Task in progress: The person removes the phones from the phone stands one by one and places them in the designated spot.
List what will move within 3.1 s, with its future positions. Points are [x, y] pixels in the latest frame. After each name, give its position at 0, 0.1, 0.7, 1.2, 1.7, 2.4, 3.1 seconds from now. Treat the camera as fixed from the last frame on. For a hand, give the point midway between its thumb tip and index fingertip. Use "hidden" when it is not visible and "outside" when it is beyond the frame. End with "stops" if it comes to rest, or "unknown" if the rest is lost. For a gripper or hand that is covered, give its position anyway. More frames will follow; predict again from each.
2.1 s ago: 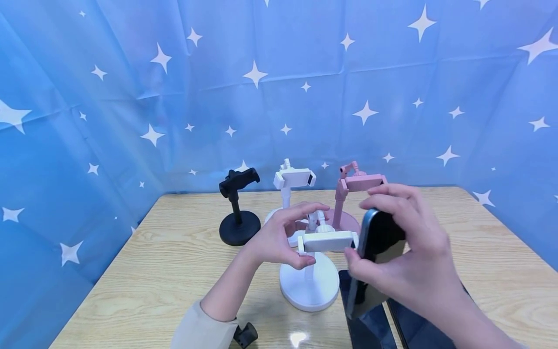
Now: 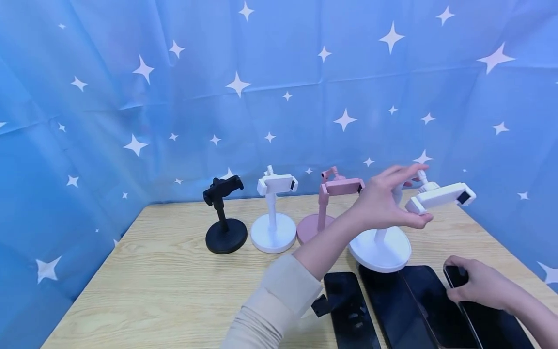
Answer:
black smartphone with silver edge: [487, 316] [489, 315] [489, 312] [487, 309] [487, 308] [480, 306] [477, 305]
left hand: [437, 192] [439, 190] [433, 191] [429, 187] [426, 183] [424, 180] [422, 179]
right hand: [451, 280] [451, 280] [450, 274] [451, 273] [451, 274] [444, 274] [441, 267]

